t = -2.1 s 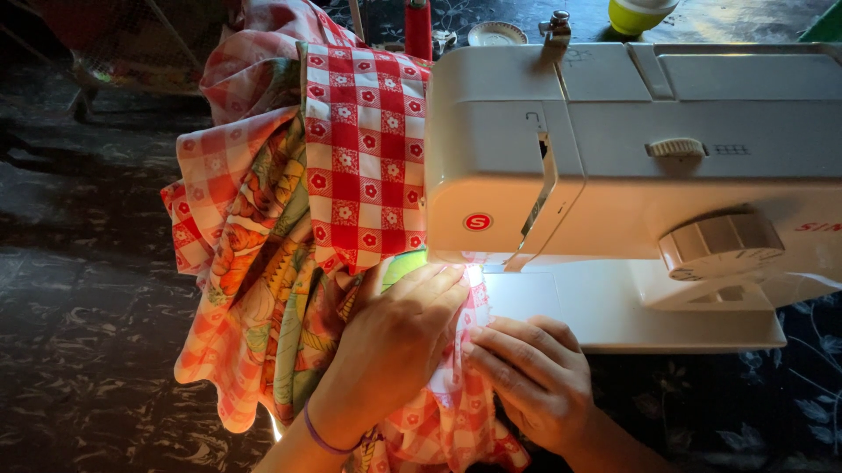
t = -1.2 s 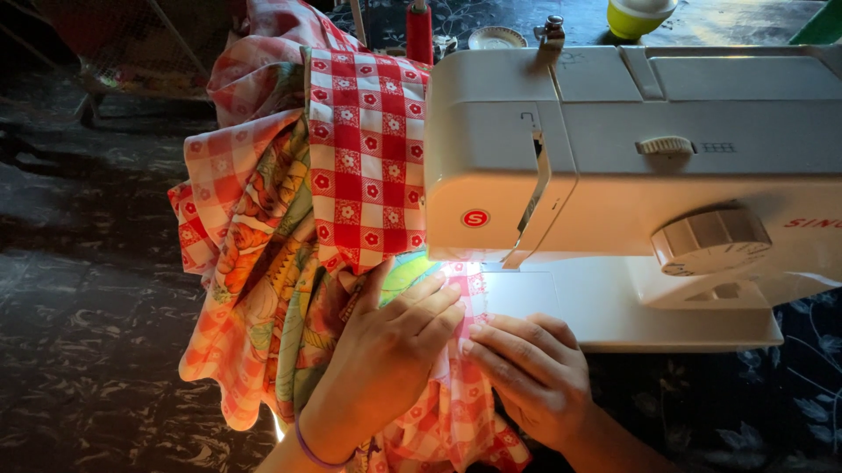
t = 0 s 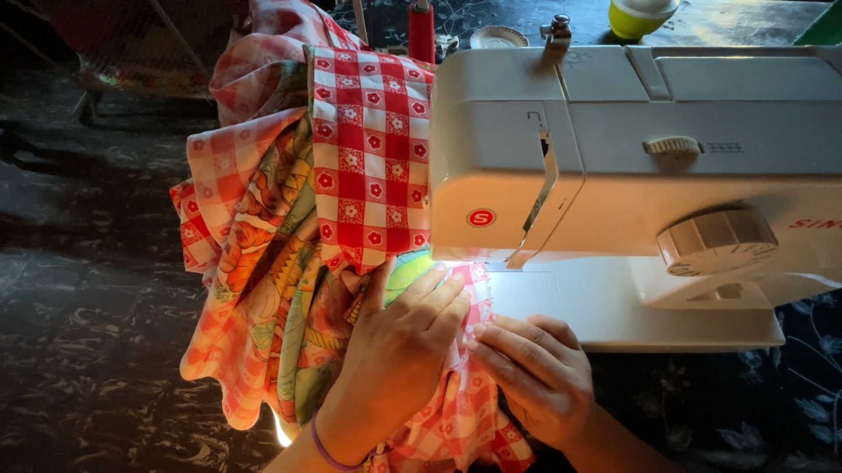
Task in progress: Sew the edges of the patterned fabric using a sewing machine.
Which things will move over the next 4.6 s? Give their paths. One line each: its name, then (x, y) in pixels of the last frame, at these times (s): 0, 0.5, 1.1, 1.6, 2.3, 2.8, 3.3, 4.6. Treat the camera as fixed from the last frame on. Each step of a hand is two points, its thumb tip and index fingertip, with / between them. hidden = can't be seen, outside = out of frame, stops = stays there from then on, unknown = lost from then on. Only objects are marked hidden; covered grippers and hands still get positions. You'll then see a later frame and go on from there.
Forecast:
red checkered patterned fabric: (329, 256) (329, 256) (330, 256) (330, 257) (335, 265) (332, 268) (331, 261) (349, 258)
left hand: (445, 324)/(462, 306) (447, 321)/(464, 296) (447, 312)/(464, 290) (444, 308)/(463, 293) (458, 316)/(466, 305) (456, 357)/(446, 324) (392, 343)/(361, 312) (355, 261)/(382, 245)
right hand: (499, 370)/(475, 351) (499, 368)/(473, 349) (499, 369)/(471, 347) (501, 368)/(473, 346) (499, 367)/(475, 348) (494, 369)/(476, 348) (490, 379)/(483, 357) (521, 383)/(494, 372)

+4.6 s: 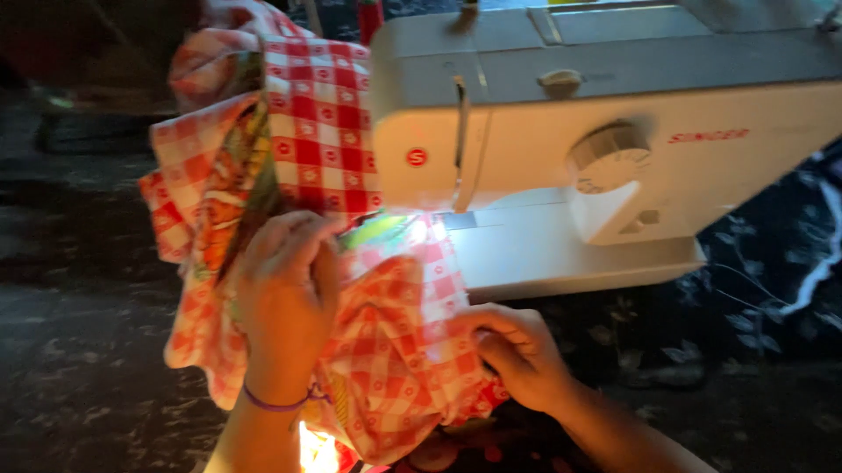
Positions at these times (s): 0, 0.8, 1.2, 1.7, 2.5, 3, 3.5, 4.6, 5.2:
red checkered patterned fabric: (309, 236) (310, 235) (314, 220) (310, 242) (291, 234) stops
left hand: (315, 237)/(338, 222) (391, 304)/(368, 252) (326, 247)/(336, 215) (417, 286)/(414, 275) (434, 263)/(418, 246) (424, 252)/(381, 231) (426, 251)/(413, 209) stops
right hand: (475, 332)/(452, 327) (468, 336)/(449, 307) (463, 342)/(439, 319) (448, 341)/(442, 332) (453, 340)/(436, 326) (445, 338)/(432, 322) (454, 342)/(435, 329) stops

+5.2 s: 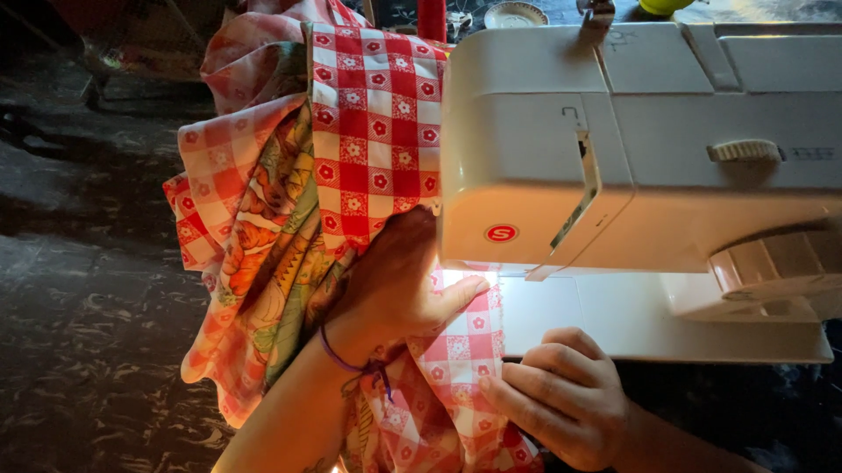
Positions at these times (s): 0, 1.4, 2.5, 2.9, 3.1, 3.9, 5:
left hand: (481, 283)/(479, 226) (474, 283)/(473, 236) (491, 300)/(464, 310) (491, 295)/(480, 299) (487, 294)/(467, 289) (487, 279)/(446, 272) (502, 309)/(477, 297)
right hand: (513, 406)/(493, 385) (512, 403)/(494, 384) (519, 404)/(497, 386) (518, 400)/(496, 384) (517, 398)/(497, 383) (515, 388)/(497, 377) (518, 382)/(498, 371)

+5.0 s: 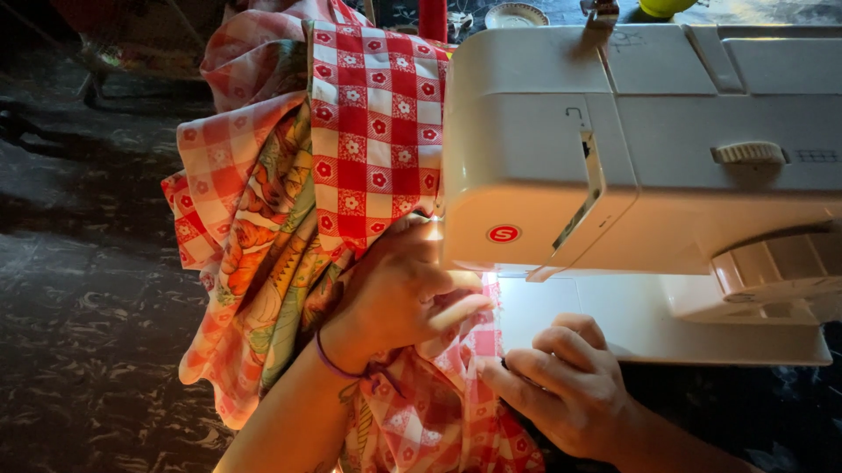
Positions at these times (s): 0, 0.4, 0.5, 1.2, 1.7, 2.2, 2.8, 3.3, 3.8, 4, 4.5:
left hand: (493, 306)/(469, 294) (490, 298)/(466, 302) (490, 293)/(452, 305) (488, 287)/(435, 303) (488, 287)/(449, 298) (486, 286)/(431, 298) (487, 290)/(439, 301) (484, 283)/(423, 278) (481, 273)/(427, 274) (477, 280)/(455, 275) (461, 290)/(484, 285)
right hand: (508, 378)/(489, 367) (508, 376)/(490, 367) (507, 373)/(490, 366) (497, 377)/(488, 376) (525, 394)/(501, 365) (520, 392)/(518, 375) (504, 392)/(506, 380) (501, 383)/(502, 374) (499, 382)/(500, 371) stops

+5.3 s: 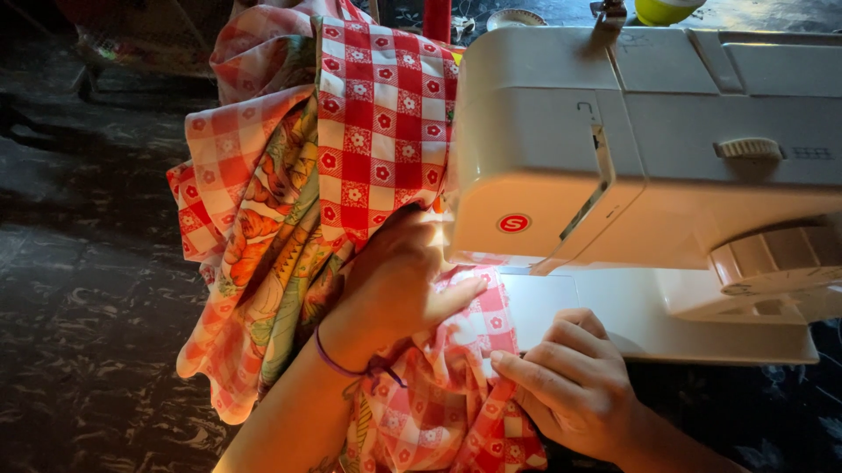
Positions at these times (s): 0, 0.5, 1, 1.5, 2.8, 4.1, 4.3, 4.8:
red checkered patterned fabric: (333, 242) (333, 242) (333, 242) (335, 241) (335, 243) (321, 256) (324, 258) (322, 248)
left hand: (484, 285)/(435, 272) (481, 277)/(432, 272) (479, 270)/(432, 272) (484, 279)/(463, 273) (460, 290)/(469, 297) (405, 368)/(392, 353) (374, 332)/(371, 342) (322, 252)/(317, 254)
right hand: (502, 371)/(495, 357) (502, 370)/(497, 357) (503, 367)/(495, 353) (504, 365)/(498, 352) (506, 360)/(499, 341) (490, 350)/(485, 340) (492, 344)/(489, 333) (499, 348)/(486, 337)

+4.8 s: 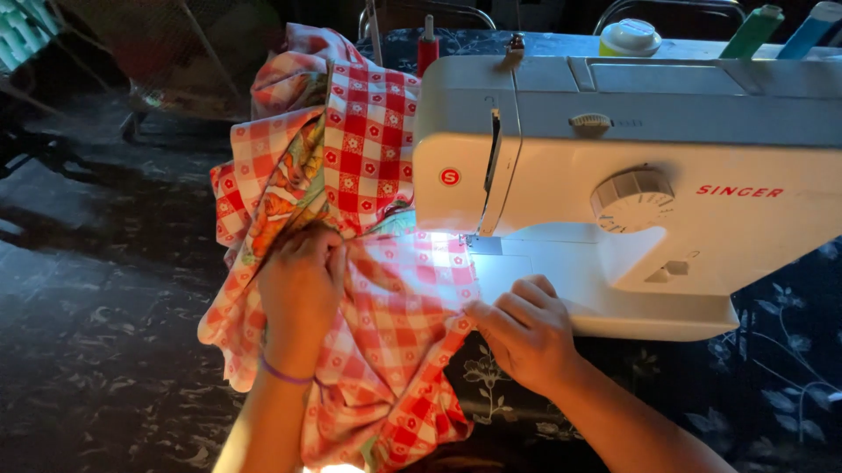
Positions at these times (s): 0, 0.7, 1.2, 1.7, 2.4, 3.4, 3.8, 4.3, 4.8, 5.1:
red checkered patterned fabric: (338, 239) (351, 249) stops
left hand: (338, 248)/(334, 249) (463, 302)/(470, 292) (441, 296)/(456, 295) (444, 307)/(455, 294) (447, 317)/(460, 284) (461, 320)/(459, 281) (459, 318)/(458, 279) (451, 309)/(455, 273) (444, 312)/(456, 276) (442, 304)/(463, 287)
right hand: (476, 317)/(467, 310) (495, 345)/(483, 340) (486, 356)/(488, 348) (489, 364)/(482, 353) (494, 361)/(479, 349) (489, 353)/(473, 338) stops

